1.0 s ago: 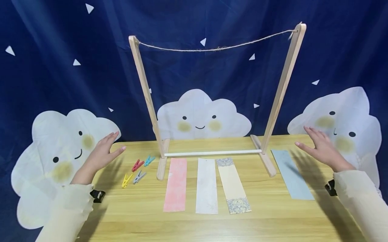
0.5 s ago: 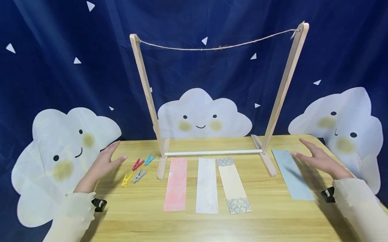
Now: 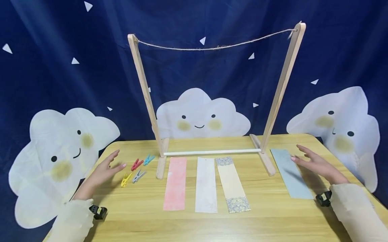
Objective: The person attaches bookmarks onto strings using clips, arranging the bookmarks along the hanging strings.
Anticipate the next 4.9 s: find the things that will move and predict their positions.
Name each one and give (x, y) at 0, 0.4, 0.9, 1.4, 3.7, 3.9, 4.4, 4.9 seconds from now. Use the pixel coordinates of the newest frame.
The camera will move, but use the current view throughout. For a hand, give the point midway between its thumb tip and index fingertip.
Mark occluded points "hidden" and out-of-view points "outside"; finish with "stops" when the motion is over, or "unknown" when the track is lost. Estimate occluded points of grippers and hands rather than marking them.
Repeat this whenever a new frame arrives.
pale blue bookmark: (291, 173) (291, 173) (291, 173) (290, 173) hidden (294, 156) (286, 145) (271, 134)
yellow clothespin: (126, 179) (126, 179) (126, 179) (126, 179) (125, 159) (125, 155) (132, 144) (153, 129)
left hand: (120, 157) (119, 161) (119, 166) (123, 172) (122, 155) (123, 151) (132, 138) (152, 121)
right hand: (297, 151) (297, 156) (296, 163) (292, 164) unknown

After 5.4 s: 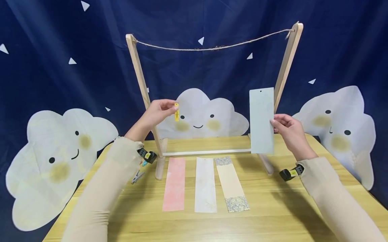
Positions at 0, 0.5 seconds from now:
pale blue bookmark: (262, 121) (261, 104)
yellow clothespin: (177, 112) (196, 93)
left hand: (176, 106) (195, 87)
right hand: (272, 120) (270, 105)

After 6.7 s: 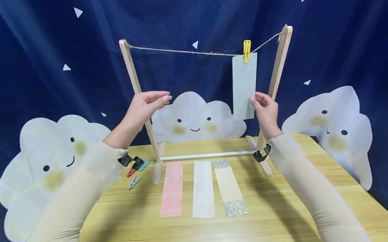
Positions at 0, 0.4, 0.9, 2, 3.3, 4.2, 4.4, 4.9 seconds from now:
left hand: (168, 95) (152, 121) (139, 145) (129, 161) (134, 176) (139, 180) stops
right hand: (251, 95) (253, 108) (251, 127) (234, 169) (230, 180) stops

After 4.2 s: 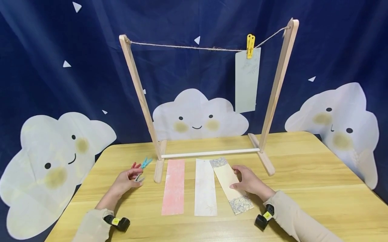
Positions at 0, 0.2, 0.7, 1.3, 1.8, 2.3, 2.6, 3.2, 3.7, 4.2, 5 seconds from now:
cream bookmark with patterned ends: (230, 185) (231, 184) (230, 184) (228, 182) (229, 184) (227, 174) (222, 164) (219, 143) (220, 126) (220, 108) (221, 94)
gray clothespin: (139, 179) (139, 178) (139, 178) (139, 178) (138, 177) (141, 169) (145, 161) (156, 137) (171, 120) (186, 95) (202, 49)
left hand: (141, 178) (140, 178) (141, 177) (140, 176) (140, 172) (142, 166) (146, 155) (157, 131) (172, 115) (187, 90) (201, 40)
right hand: (231, 178) (231, 179) (229, 178) (227, 180) (229, 176) (229, 168) (228, 160) (227, 140) (227, 125) (229, 109) (229, 96)

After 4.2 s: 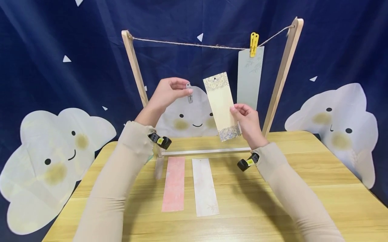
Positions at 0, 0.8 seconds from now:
cream bookmark with patterned ends: (222, 107) (223, 92)
gray clothespin: (189, 93) (206, 46)
left hand: (189, 87) (205, 38)
right hand: (230, 107) (231, 95)

